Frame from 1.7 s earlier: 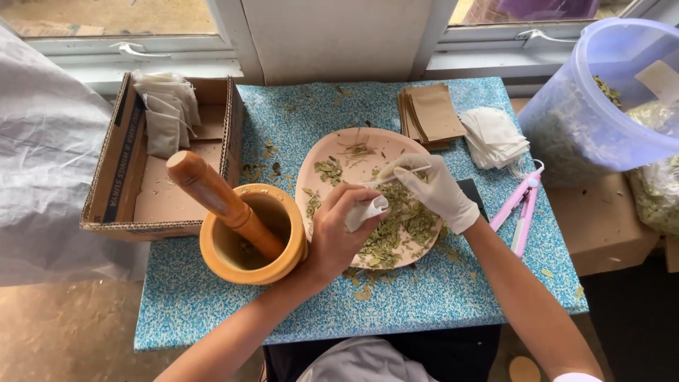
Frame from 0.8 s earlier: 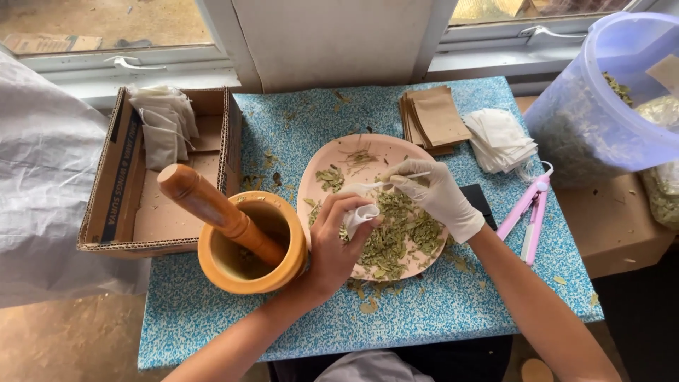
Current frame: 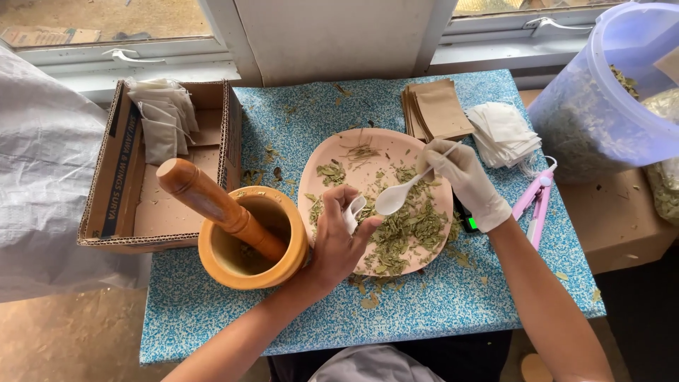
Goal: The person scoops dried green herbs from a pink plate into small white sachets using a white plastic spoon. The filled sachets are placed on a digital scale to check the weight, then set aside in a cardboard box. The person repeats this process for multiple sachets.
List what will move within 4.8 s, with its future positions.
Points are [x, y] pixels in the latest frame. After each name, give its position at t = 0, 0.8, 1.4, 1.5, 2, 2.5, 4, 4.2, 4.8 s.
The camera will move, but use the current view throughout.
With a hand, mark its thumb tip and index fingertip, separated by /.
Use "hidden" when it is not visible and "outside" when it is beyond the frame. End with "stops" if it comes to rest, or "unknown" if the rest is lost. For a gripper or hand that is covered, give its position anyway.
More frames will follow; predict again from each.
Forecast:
white plastic spoon: [417, 178] [410, 186] [405, 191] [398, 198] [387, 204] [394, 197] [451, 174] [457, 181] [461, 199]
small white sachet: [353, 213] [367, 217] [365, 221] [366, 222] [366, 223] [368, 218] [369, 212] [365, 209] [364, 210]
left hand: [378, 218]/[354, 194] [396, 223]/[367, 193] [398, 231]/[369, 182] [398, 230]/[370, 183] [401, 237]/[370, 179] [398, 232]/[373, 183] [385, 221]/[371, 197] [386, 216]/[368, 192] [384, 217]/[365, 195]
right hand: [422, 152]/[414, 173] [417, 160]/[408, 183] [411, 166]/[402, 188] [405, 174]/[396, 194] [384, 193]/[373, 207] [377, 199]/[366, 200] [442, 172]/[430, 170] [446, 180]/[440, 174] [465, 188]/[452, 194]

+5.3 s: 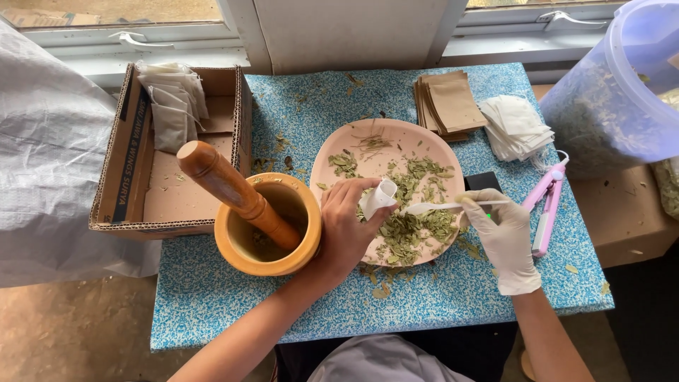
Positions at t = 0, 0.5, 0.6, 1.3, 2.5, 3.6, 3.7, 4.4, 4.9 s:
white plastic spoon: [456, 205] [436, 207] [425, 205] [476, 160] [440, 175] [438, 189] [434, 191] [436, 192] [476, 184]
right hand: [458, 199]/[454, 196] [439, 198]/[435, 201] [425, 195]/[420, 196] [492, 137]/[474, 154] [454, 163]/[439, 169] [450, 178]/[432, 183] [443, 180]/[427, 188] [449, 175]/[432, 184] [496, 169]/[477, 179]

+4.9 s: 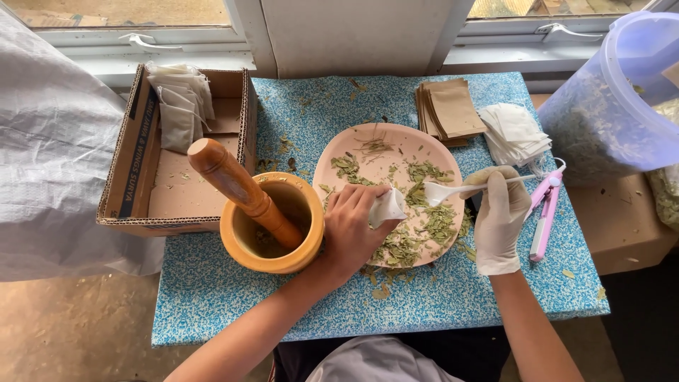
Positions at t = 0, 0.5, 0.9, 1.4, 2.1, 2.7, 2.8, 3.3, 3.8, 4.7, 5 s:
white plastic spoon: [475, 187] [427, 198] [460, 180] [412, 217] [444, 198] [426, 183] [414, 193] [442, 195] [432, 200] [447, 185] [422, 202]
small white sachet: [387, 207] [391, 209] [382, 200] [376, 197] [377, 196] [377, 197] [379, 198] [379, 199] [380, 199] [388, 208] [389, 210]
left hand: [398, 215]/[386, 192] [400, 220]/[392, 196] [400, 208]/[380, 185] [398, 204]/[375, 180] [396, 205]/[374, 182] [400, 205]/[376, 179] [399, 207]/[379, 182] [401, 206]/[378, 182] [398, 209]/[379, 184] [400, 218]/[390, 195] [402, 219]/[392, 195]
right hand: [494, 173]/[476, 182] [416, 190]/[414, 208] [479, 167]/[460, 174] [419, 204]/[410, 209] [456, 183]/[439, 194] [433, 183]/[426, 178] [416, 192]/[407, 188] [453, 182]/[438, 187] [433, 189]/[421, 196] [458, 167]/[441, 185] [406, 196]/[411, 204]

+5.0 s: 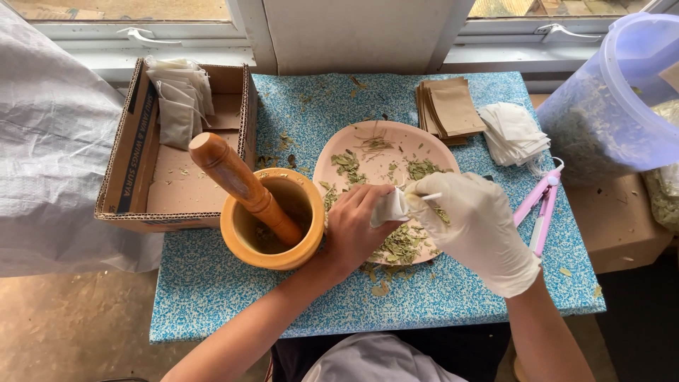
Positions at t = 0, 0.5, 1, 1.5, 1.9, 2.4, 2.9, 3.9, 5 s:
white plastic spoon: [423, 198] [465, 169] [477, 207] [457, 232] [438, 266] [427, 249] [406, 258] [471, 240] [482, 224]
small white sachet: [389, 207] [382, 199] [380, 199] [379, 198] [380, 198] [377, 198] [366, 206] [383, 215] [397, 213]
left hand: [402, 216]/[393, 191] [400, 211]/[381, 180] [402, 210]/[381, 182] [400, 210]/[379, 181] [401, 208]/[381, 181] [402, 209]/[379, 180] [401, 210]/[381, 181] [400, 209]/[383, 208] [402, 221]/[403, 196]
right hand: [408, 192]/[412, 200] [464, 172]/[460, 159] [482, 209]/[478, 199] [460, 236]/[458, 227] [449, 268]/[435, 261] [436, 256]/[428, 245] [404, 263]/[397, 249] [494, 242]/[478, 233] [500, 221]/[483, 218]

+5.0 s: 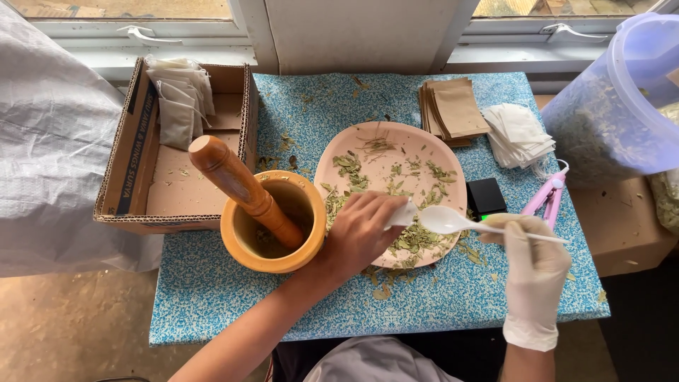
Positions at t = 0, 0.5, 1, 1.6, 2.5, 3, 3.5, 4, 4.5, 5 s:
white plastic spoon: [488, 228] [446, 228] [464, 209] [471, 205] [430, 212] [442, 210] [427, 218] [415, 224] [404, 230] [404, 230]
small white sachet: [401, 215] [391, 201] [388, 204] [396, 216] [401, 216] [400, 214] [396, 208] [403, 209] [410, 232] [416, 225]
left hand: [406, 224]/[407, 199] [397, 207]/[394, 188] [400, 211]/[394, 186] [407, 222]/[406, 194] [407, 225]/[407, 194] [403, 210]/[403, 195] [384, 196]/[384, 196] [384, 204]/[383, 203] [416, 227]/[406, 226] [419, 235]/[409, 228]
right hand: [506, 225]/[489, 222] [447, 224]/[436, 221] [478, 201]/[460, 202] [484, 194]/[464, 200] [420, 206]/[422, 217] [446, 205]/[436, 206] [420, 214]/[435, 183] [404, 226]/[411, 224] [422, 220]/[422, 211] [424, 220]/[427, 217]

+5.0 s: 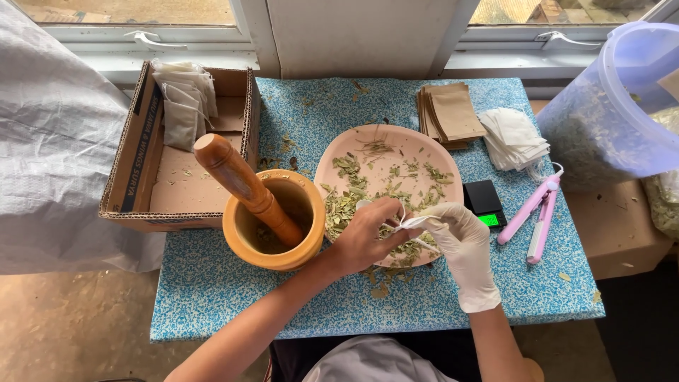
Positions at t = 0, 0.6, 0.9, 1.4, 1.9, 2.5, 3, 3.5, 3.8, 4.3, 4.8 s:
white plastic spoon: [401, 230] [401, 230] [401, 230] [401, 230] [401, 230] [401, 230] [401, 230] [401, 230] [401, 230] [429, 209] [460, 186]
small white sachet: [413, 223] [418, 218] [433, 217] [497, 188] [489, 188] [489, 188] [489, 188] [497, 186] [445, 183] [397, 190] [401, 190]
left hand: [416, 232]/[406, 226] [417, 238]/[411, 226] [413, 224]/[415, 219] [469, 190]/[463, 190] [466, 181]/[463, 179] [463, 180]/[462, 177] [463, 178]/[462, 176] [495, 178]/[492, 161] [441, 181]/[439, 184] [402, 189]/[401, 190] [406, 192]/[403, 190]
right hand: [420, 218]/[423, 214] [440, 218]/[447, 207] [455, 222]/[462, 210] [516, 189]/[525, 176] [517, 191]/[524, 182] [520, 192]/[524, 184] [518, 192]/[524, 182] [499, 194]/[515, 165] [474, 169]/[472, 159] [427, 210]/[428, 200] [468, 190]/[465, 186]

